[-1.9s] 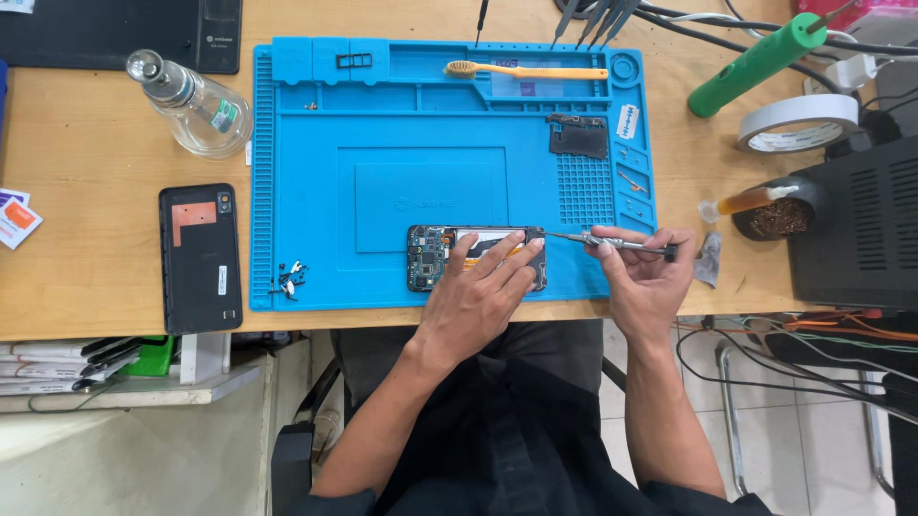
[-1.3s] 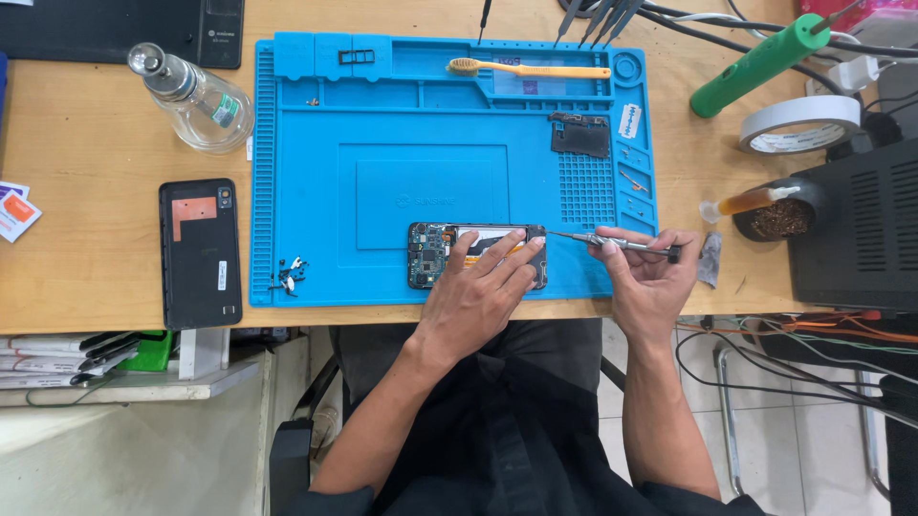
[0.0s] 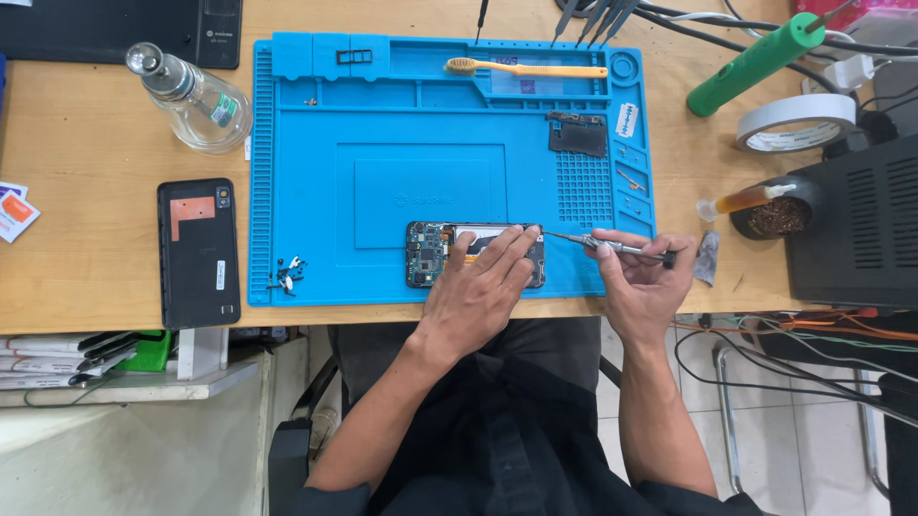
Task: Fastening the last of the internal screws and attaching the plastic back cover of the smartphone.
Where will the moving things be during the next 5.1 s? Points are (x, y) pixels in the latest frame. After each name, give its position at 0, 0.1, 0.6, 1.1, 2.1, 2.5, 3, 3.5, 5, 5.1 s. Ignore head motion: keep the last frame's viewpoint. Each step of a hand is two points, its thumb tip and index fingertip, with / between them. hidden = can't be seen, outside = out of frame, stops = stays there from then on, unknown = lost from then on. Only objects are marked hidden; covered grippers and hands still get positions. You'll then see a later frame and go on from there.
silver precision screwdriver: (611, 245) (610, 246) (609, 244) (593, 227) (573, 212) (568, 212) (572, 212) (602, 215) (590, 221) (589, 220)
left hand: (528, 275)/(522, 270) (529, 275)/(523, 270) (530, 275)/(521, 270) (532, 273)/(522, 269) (531, 272)/(519, 270) (530, 270)/(518, 268) (507, 274)/(501, 278) (508, 269)/(505, 269) (554, 319)/(536, 274) (553, 317)/(537, 273)
right hand: (604, 244)/(650, 247) (604, 244)/(649, 247) (601, 243)/(646, 248) (579, 229)/(605, 226) (543, 200)/(560, 184) (557, 222)/(558, 187) (557, 224)/(561, 178) (576, 222)/(647, 169) (569, 226)/(612, 187) (567, 225)/(606, 187)

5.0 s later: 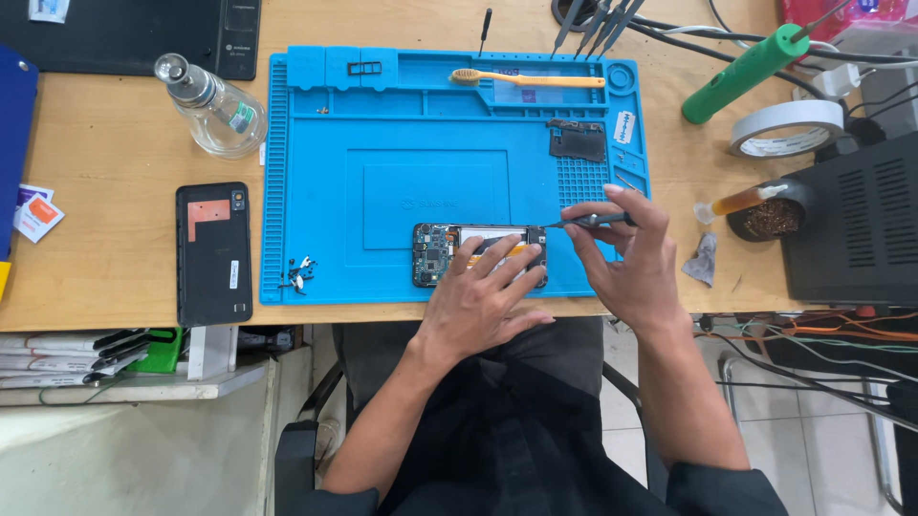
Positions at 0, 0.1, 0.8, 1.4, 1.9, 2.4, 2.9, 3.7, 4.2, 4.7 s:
silver precision screwdriver: (591, 221) (590, 220) (573, 217) (563, 211) (556, 208) (552, 203) (561, 210) (561, 214) stops
right hand: (571, 226)/(611, 188) (569, 226)/(605, 188) (554, 227)/(567, 190) (547, 221)/(553, 181) (540, 231)/(537, 176) (543, 227)/(545, 165) (555, 228)/(563, 172) (549, 235)/(549, 173) (552, 233)/(551, 174) (544, 229)/(552, 176)

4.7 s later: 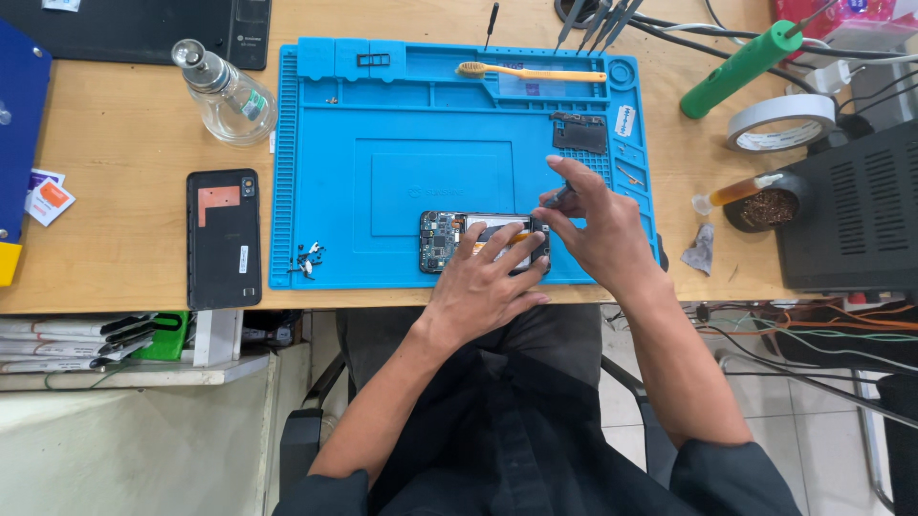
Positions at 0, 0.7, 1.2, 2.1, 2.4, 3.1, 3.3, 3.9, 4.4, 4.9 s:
silver precision screwdriver: (556, 198) (562, 194) (559, 194) (557, 193) (559, 194) (566, 191) (566, 192) (564, 191) (593, 201) (587, 200)
right hand: (546, 212)/(554, 158) (547, 209)/(561, 153) (537, 214)/(550, 151) (544, 214)/(549, 161) (544, 215)/(549, 155) (550, 212)/(566, 160) (549, 208)/(572, 157) (543, 209)/(566, 155) (567, 211)/(614, 163) (562, 212)/(604, 169)

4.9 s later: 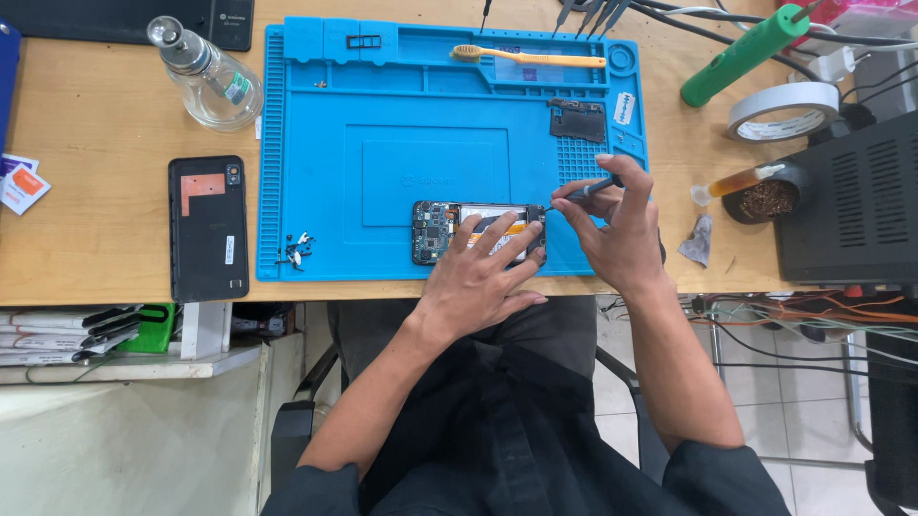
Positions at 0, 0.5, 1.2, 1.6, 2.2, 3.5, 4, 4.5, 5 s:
silver precision screwdriver: (585, 191) (570, 189) (574, 186) (661, 183) (700, 224) (603, 258) (615, 258) (604, 262) (608, 262)
left hand: (548, 298)/(538, 260) (550, 298)/(538, 260) (548, 298)/(539, 259) (547, 299)/(537, 257) (548, 297)/(540, 255) (529, 267)/(528, 257) stops
right hand: (560, 203)/(604, 158) (557, 205)/(565, 156) (563, 200)/(584, 147) (633, 183)/(718, 152) (686, 216)/(735, 238) (589, 261)/(646, 246) (602, 257)/(657, 245) (593, 260)/(651, 248) (595, 261)/(652, 249)

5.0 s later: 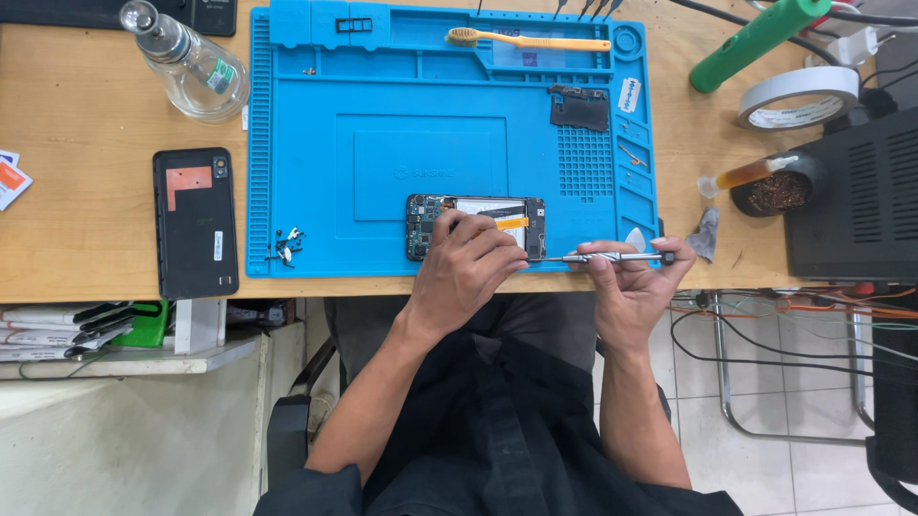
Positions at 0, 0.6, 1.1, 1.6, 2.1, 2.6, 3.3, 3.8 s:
silver precision screwdriver: (610, 257) (621, 256) (617, 254) (613, 255) (585, 248) (572, 252) (575, 246) (577, 241)
left hand: (527, 262)/(522, 256) (536, 277)/(525, 275) stops
right hand: (596, 256)/(656, 244) (605, 252)/(665, 241) (603, 248)/(663, 239) (584, 249)/(648, 237) (570, 252)/(593, 225) (557, 260)/(566, 226) (554, 249)/(568, 212) (551, 256)/(578, 205)

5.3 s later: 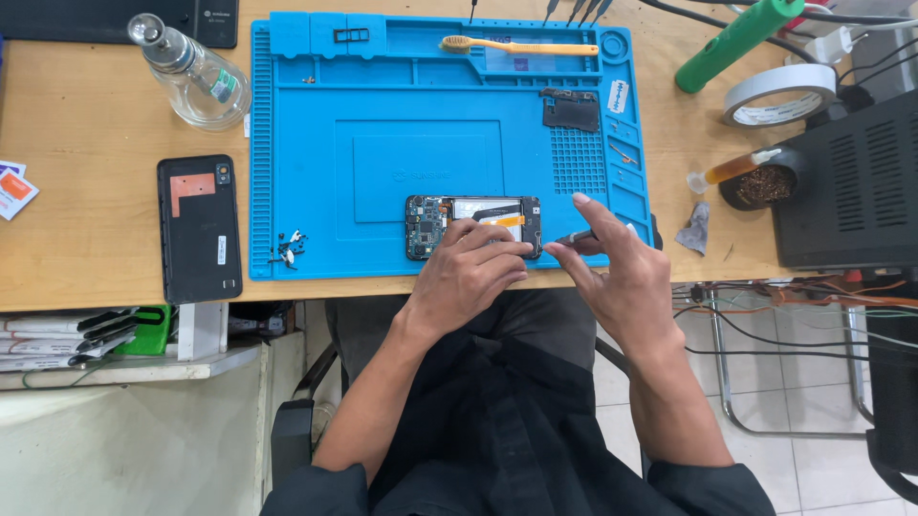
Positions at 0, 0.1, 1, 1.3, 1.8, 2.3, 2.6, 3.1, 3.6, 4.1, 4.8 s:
silver precision screwdriver: (574, 238) (570, 242) (597, 262) (595, 262) (604, 254) (596, 246) (594, 246) (594, 246) (593, 249) (555, 248) (561, 248)
right hand: (558, 246)/(578, 201) (554, 258)/(563, 203) (564, 269)/(665, 227) (561, 271)/(658, 229) (568, 255)/(669, 221) (559, 250)/(659, 216) (558, 249)/(654, 217) (559, 249)/(654, 218) (561, 251)/(653, 221) (542, 259)/(560, 221) (539, 255)/(574, 224)

